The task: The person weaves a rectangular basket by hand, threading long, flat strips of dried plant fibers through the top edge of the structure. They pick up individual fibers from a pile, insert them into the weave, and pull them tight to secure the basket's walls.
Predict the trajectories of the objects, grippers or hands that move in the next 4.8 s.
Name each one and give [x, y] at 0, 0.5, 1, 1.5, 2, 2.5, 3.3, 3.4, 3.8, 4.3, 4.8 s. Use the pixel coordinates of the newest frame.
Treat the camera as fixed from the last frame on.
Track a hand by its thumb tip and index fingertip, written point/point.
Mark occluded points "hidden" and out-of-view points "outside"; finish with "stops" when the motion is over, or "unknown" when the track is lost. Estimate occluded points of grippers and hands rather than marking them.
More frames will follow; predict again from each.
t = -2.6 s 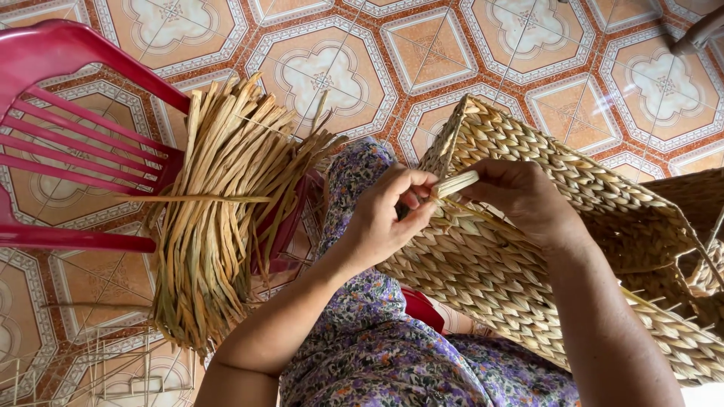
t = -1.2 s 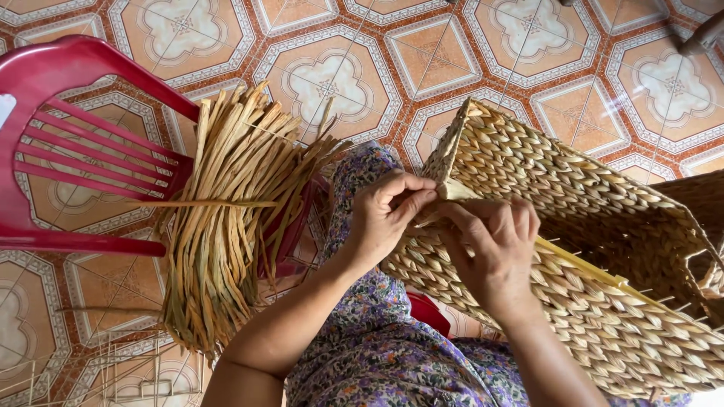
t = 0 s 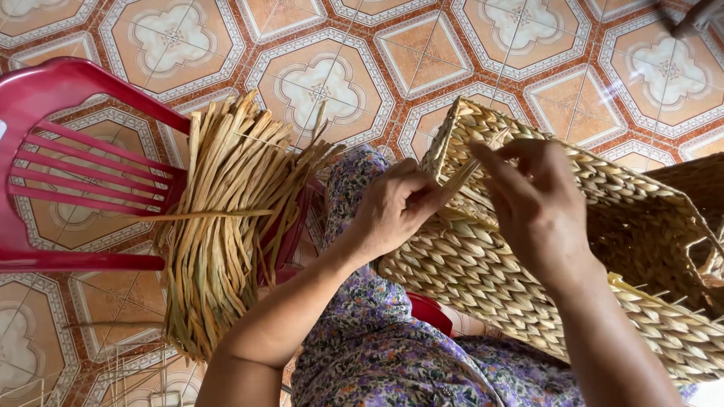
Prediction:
short dried fiber strip: [464, 173] [453, 189] [451, 188] [451, 195] [456, 194] [456, 227] [471, 178] [464, 184] [462, 188] [463, 195] [459, 198]
left hand: [442, 196]/[436, 199] [442, 214]/[432, 206] [443, 212]/[435, 191] [438, 209]/[441, 197] [447, 194]/[440, 198] [444, 203]/[447, 194] [456, 206]/[450, 207] [455, 203]/[453, 203] [457, 206]/[455, 208] [459, 224]/[456, 200] [456, 222]/[453, 188]
right hand: [492, 170]/[481, 148] [472, 178]/[464, 163] [461, 179]/[453, 166] [455, 191]/[447, 189] [442, 227]/[458, 208] [466, 269]/[472, 269] [498, 174]/[489, 147] [487, 181]/[470, 161] [475, 187]/[463, 165] [481, 186]/[473, 175] [477, 190]/[473, 179]

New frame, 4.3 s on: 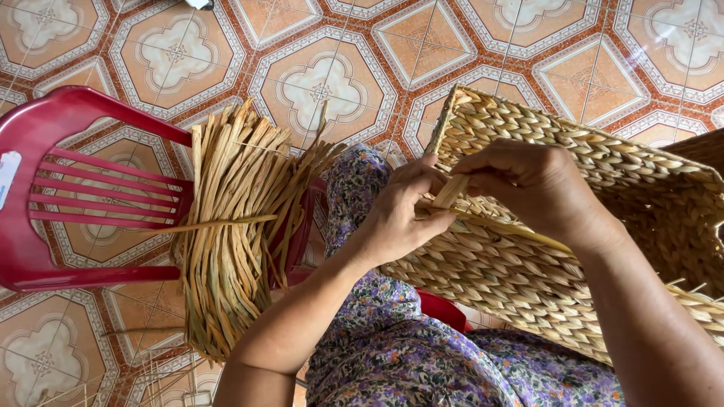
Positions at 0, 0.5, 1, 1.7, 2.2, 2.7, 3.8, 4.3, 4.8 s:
short dried fiber strip: [450, 191] [448, 193] [449, 210] [455, 226] [447, 215] [454, 192] [454, 200] [465, 213] [463, 220]
left hand: [449, 220]/[446, 196] [448, 218]/[441, 184] [445, 221]/[433, 205] [444, 200]/[436, 200] [435, 215]/[448, 210] [455, 209]/[456, 199] [455, 219]/[444, 192] [461, 204]/[447, 199] [457, 203]/[444, 198]
right hand: [467, 181]/[458, 169] [466, 184]/[461, 172] [466, 201]/[460, 195] [468, 241]/[467, 241] [460, 206]/[463, 207] [468, 197]/[456, 180] [460, 195]/[456, 189] [474, 213]/[469, 198] [466, 238]/[466, 226]

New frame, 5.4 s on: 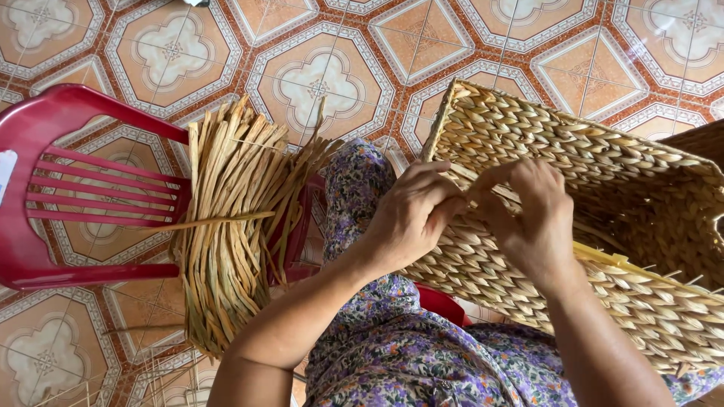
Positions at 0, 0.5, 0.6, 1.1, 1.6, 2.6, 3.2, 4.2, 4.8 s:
rectangular woven basket: [554, 224] [555, 226] [555, 226] [556, 228] [555, 226] [556, 226] [574, 231] [562, 215] [554, 206]
short dried fiber strip: [467, 201] [468, 186] [466, 185] [460, 201] [457, 206] [464, 196] hidden hidden hidden
long dried fiber strip: [498, 190] [498, 190] [498, 190] [498, 190] [498, 190] [498, 190] [498, 190] [498, 190] [515, 175]
left hand: [466, 221]/[463, 201] [455, 197]/[445, 202] [456, 197]/[444, 205] [461, 212]/[450, 206] [462, 219]/[447, 201] [460, 208]/[456, 205] [449, 195]/[448, 199] [424, 216]/[419, 220] [426, 219]/[419, 225]
right hand: [485, 196]/[485, 189] [479, 205]/[474, 194] [482, 203]/[477, 192] [473, 199]/[466, 187] [466, 206]/[461, 200] [494, 191]/[493, 176] outside outside [583, 234]/[584, 227]

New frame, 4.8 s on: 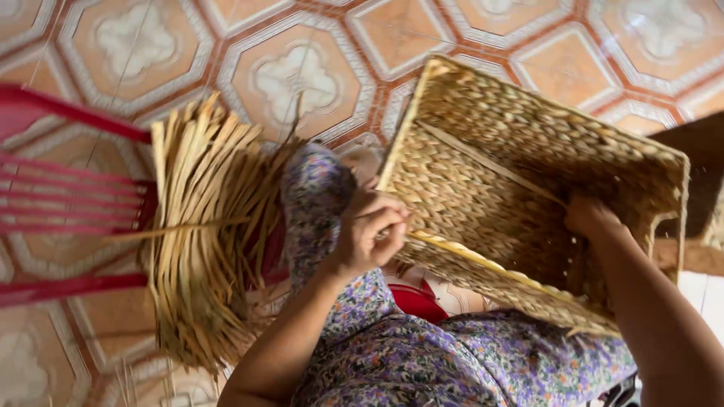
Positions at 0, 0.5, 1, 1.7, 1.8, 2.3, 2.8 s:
rectangular woven basket: [532, 194] [533, 203] [530, 175] [530, 175] [530, 175] [530, 175] [544, 180]
short dried fiber strip: hidden [429, 214] [410, 209] hidden hidden hidden hidden
long dried fiber strip: [494, 166] [521, 166] [683, 305] [546, 335] [575, 345] [560, 329] [543, 316]
left hand: [403, 220]/[398, 226] [416, 219]/[412, 221] [440, 282]/[441, 266] [449, 274]/[457, 267] [460, 284]/[466, 278] [408, 225]/[407, 217] [413, 216]/[411, 198]
right hand: [569, 217]/[570, 210] [583, 212]/[585, 213] [659, 290]/[657, 285] [496, 337]/[475, 332] [486, 321]/[482, 306] [481, 246]/[480, 240] [451, 234]/[457, 227]

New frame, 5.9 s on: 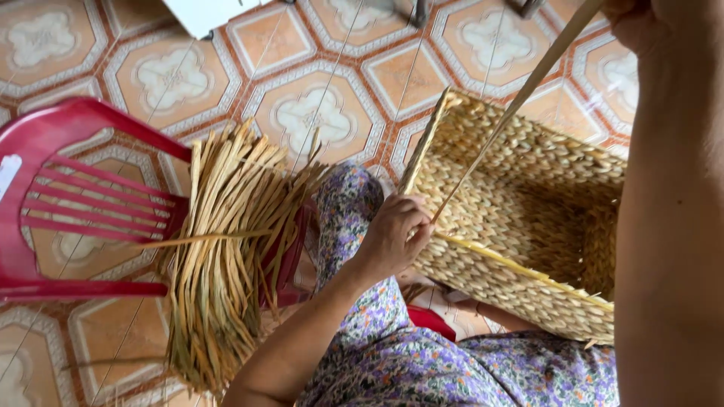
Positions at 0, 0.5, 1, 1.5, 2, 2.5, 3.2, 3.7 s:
rectangular woven basket: [532, 215] [539, 217] [555, 209] [552, 201] [551, 204] [548, 206] [541, 207] [538, 207]
long dried fiber strip: [515, 107] [538, 82] [563, 115] [578, 126] [541, 117] [524, 146] [449, 293] [445, 307]
left hand: [432, 227]/[424, 228] [429, 219]/[422, 222] [435, 213]/[430, 211] [437, 214]/[433, 209] [436, 216]/[431, 213] [430, 214]/[426, 212] stops

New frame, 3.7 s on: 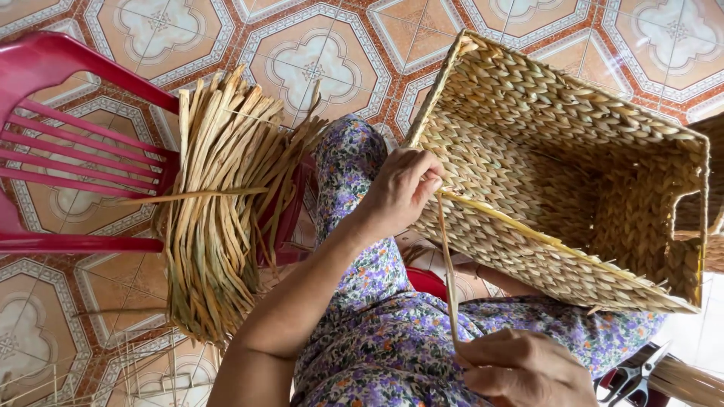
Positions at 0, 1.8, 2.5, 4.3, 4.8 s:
rectangular woven basket: [560, 179] [572, 170] [572, 170] [563, 176] [572, 173]
long dried fiber strip: [450, 283] [467, 297] [438, 294] [612, 222] [568, 84]
left hand: [441, 181]/[435, 177] [481, 239]/[448, 239] [437, 241]/[452, 248] [465, 193]/[460, 171] [464, 181]/[454, 189]
right hand: [464, 389]/[472, 368] [720, 381]/[677, 369] [438, 280]/[428, 287] unknown

